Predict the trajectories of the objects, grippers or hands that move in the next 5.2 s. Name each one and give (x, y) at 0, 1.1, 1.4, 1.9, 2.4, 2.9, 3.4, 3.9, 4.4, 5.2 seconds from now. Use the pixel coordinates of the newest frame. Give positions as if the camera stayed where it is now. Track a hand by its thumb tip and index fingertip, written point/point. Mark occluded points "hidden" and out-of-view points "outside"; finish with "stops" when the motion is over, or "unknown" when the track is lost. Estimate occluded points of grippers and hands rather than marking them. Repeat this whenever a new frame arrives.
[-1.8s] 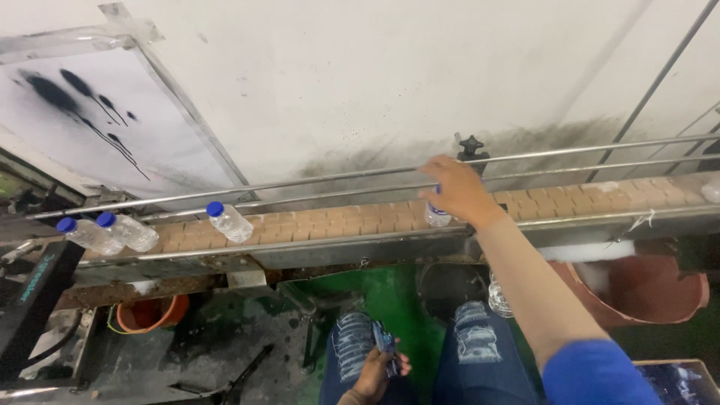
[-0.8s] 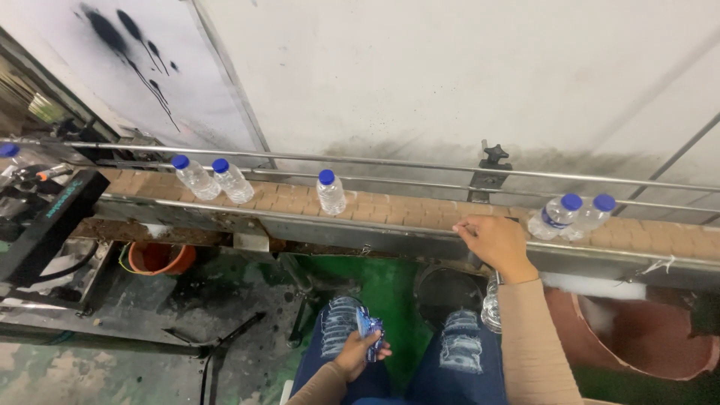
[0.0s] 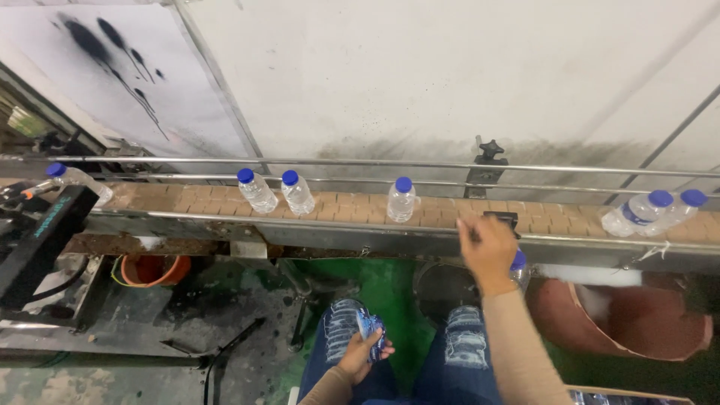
blue label sleeve: hidden (393, 176) (419, 191) (564, 192) (564, 192) (564, 192) (564, 192) (564, 192) (564, 192) hidden
blue label sleeve: hidden hidden hidden hidden (384, 324) (356, 179) (364, 192) (617, 195) stops
right hand: (460, 222)/(464, 226) (401, 187)/(403, 183) (432, 203)/(416, 178) (443, 209)/(440, 207) (383, 333)/(385, 332) (346, 196)/(345, 198) (374, 203)/(364, 190) (435, 196)/(438, 194) (461, 223)/(469, 228) (462, 222)/(466, 220)

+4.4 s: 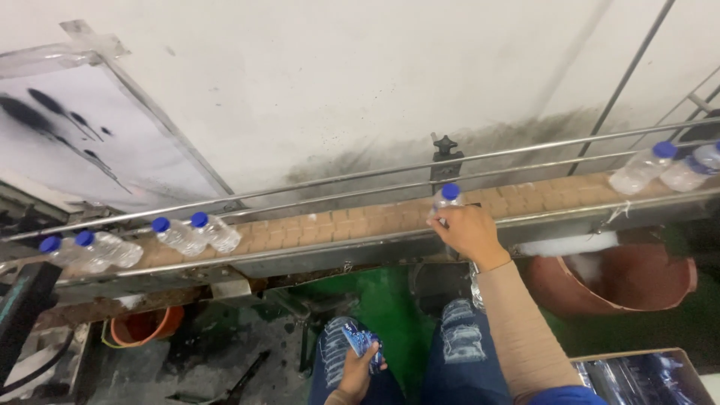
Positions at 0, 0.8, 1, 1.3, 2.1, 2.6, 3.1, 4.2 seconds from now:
blue label sleeve: hidden hidden hidden hidden (366, 305) (405, 196) hidden (559, 183)
left hand: (377, 343)/(376, 342) (378, 341)/(377, 342) (377, 342)/(377, 342) (377, 344)/(378, 342) (361, 341)/(371, 344) (371, 350)/(376, 349) (379, 352)/(380, 350) (371, 345)/(380, 354)
right hand: (431, 223)/(440, 226) (432, 222)/(436, 219) (431, 222)/(436, 221) (405, 254)/(402, 256) (366, 295)/(366, 306) (411, 205)/(395, 174) (423, 190)/(432, 162) (441, 188)/(440, 168)

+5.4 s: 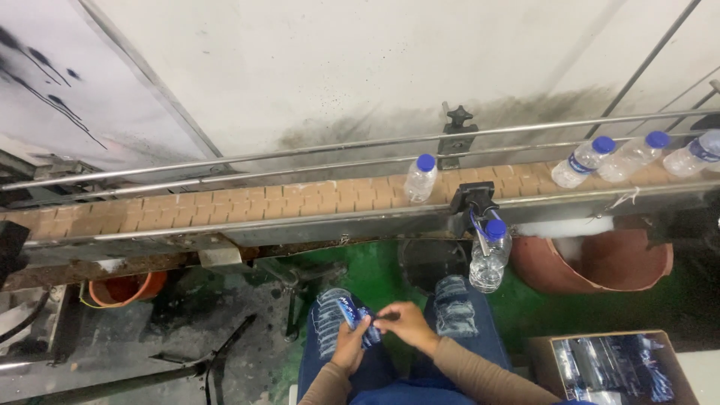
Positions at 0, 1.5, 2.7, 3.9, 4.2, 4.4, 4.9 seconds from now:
bunch of blue label sleeves: (359, 321) (362, 322) (390, 350) (381, 345) stops
left hand: (369, 317)/(371, 316) (377, 323)/(379, 320) (404, 363)/(410, 364) (392, 338)/(396, 340) (391, 334)/(390, 337) stops
right hand: (374, 324)/(377, 317) (373, 335)/(378, 321) (378, 374)/(367, 339) (437, 184)/(435, 175) (436, 184)/(436, 177) (436, 184)/(437, 175) (447, 168)/(451, 170)

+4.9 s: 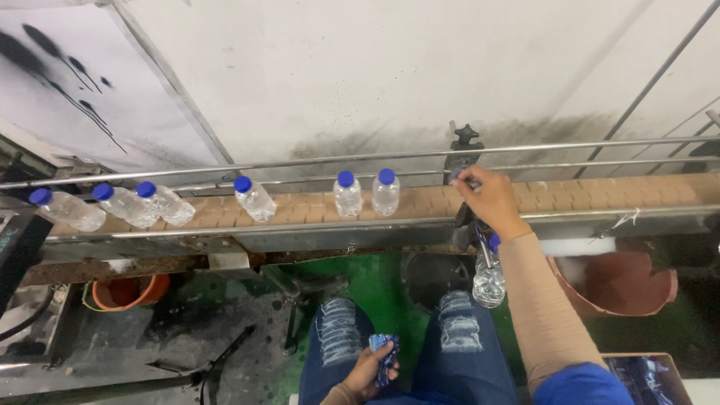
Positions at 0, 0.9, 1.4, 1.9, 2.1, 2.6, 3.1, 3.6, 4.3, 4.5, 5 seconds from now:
bunch of blue label sleeves: (385, 356) (379, 352) (381, 352) (380, 350) (376, 349) (368, 345) (377, 347) (379, 348) (371, 349) (376, 350) (382, 353)
blue label sleeve: (458, 178) (429, 171) (488, 185) (531, 197) (550, 195) (639, 186) (639, 186) (639, 186) hidden hidden hidden
blue label sleeve: hidden hidden hidden hidden hidden (379, 335) (428, 172) (463, 186) (548, 185) stops
blue label sleeve: hidden hidden hidden hidden hidden hidden hidden hidden (367, 327) (379, 249) (411, 165)
left hand: (393, 342)/(392, 347) (388, 343)/(388, 347) (390, 343)/(389, 342) (386, 339)/(389, 344) (383, 338)/(386, 343) (370, 332)/(378, 333) (381, 336)/(390, 338) (386, 344)/(393, 333) (369, 330)/(383, 337) (371, 333)/(390, 332) (389, 343)/(396, 335)
right hand: (454, 181)/(458, 183) (434, 183)/(428, 176) (470, 180)/(484, 181) (504, 198)/(534, 179) (505, 173)/(536, 133) (375, 339)/(378, 338) (425, 178)/(430, 178) (454, 200)/(471, 195) (369, 325)/(365, 332) (374, 250)/(373, 257) (411, 174)/(404, 177)

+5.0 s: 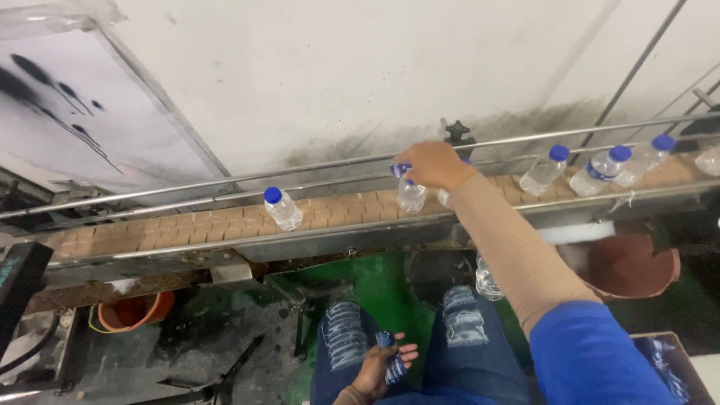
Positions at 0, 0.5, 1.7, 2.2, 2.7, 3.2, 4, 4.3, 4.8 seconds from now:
bunch of blue label sleeves: (390, 356) (390, 356) (383, 353) (379, 353) (379, 352) (383, 351) (374, 350) (382, 352) (387, 351)
blue label sleeve: (402, 170) (462, 171) (652, 145) (652, 145) (652, 145) (652, 145) hidden hidden hidden
blue label sleeve: hidden hidden hidden hidden hidden hidden (384, 336) (416, 211) (443, 186)
left hand: (396, 345)/(403, 336) (396, 347)/(402, 337) (384, 344)/(394, 343) (386, 344)/(392, 344) (383, 342)/(394, 333) (390, 340)/(396, 337) (380, 337)/(386, 336) (385, 346)/(396, 335) (396, 342)/(396, 339)
right hand: (406, 175)/(399, 178) (478, 175)/(447, 162) (430, 202)/(429, 201) (428, 201)/(429, 201) (428, 202)/(430, 203) (429, 200)/(429, 201) (381, 336)/(387, 341) (399, 218)/(399, 218) (441, 185)/(434, 174)

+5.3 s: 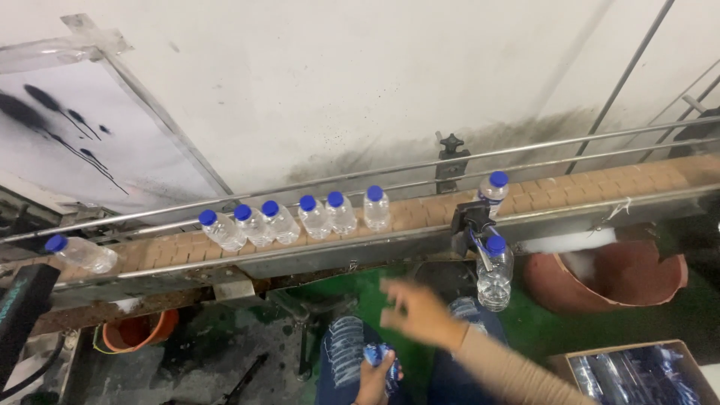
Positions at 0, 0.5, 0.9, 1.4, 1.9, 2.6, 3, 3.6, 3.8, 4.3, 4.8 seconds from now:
bunch of blue label sleeves: (382, 364) (380, 365) (393, 368) (386, 363) (378, 361) (401, 374) (396, 368) (373, 358) (375, 358) (386, 365) (384, 361)
blue label sleeve: hidden (372, 300) (393, 200) (469, 190) (586, 175) (586, 175) (586, 175) (586, 175) (586, 175) hidden hidden
blue label sleeve: hidden hidden hidden hidden (384, 344) (464, 186) (498, 181) (575, 170) stops
blue label sleeve: hidden hidden hidden hidden hidden hidden hidden hidden hidden (378, 314) (301, 204)
left hand: (393, 351)/(390, 352) (373, 341)/(390, 344) (398, 360)/(403, 350) (391, 349)/(395, 357) (379, 345)/(392, 347) (411, 365)/(416, 381) (405, 360)/(409, 361) (378, 344)/(388, 352) (386, 346)/(391, 350) (378, 343)/(397, 346) (386, 351)/(401, 345)
right hand: (378, 319)/(378, 284) (373, 288)/(370, 292) (393, 200)/(377, 179) (413, 198)/(414, 175) (386, 346)/(391, 346) (466, 193)/(451, 177) (481, 182)/(482, 155) (391, 344)/(390, 342) (385, 355)/(384, 338) (381, 306)/(381, 309) (294, 217)/(294, 215)

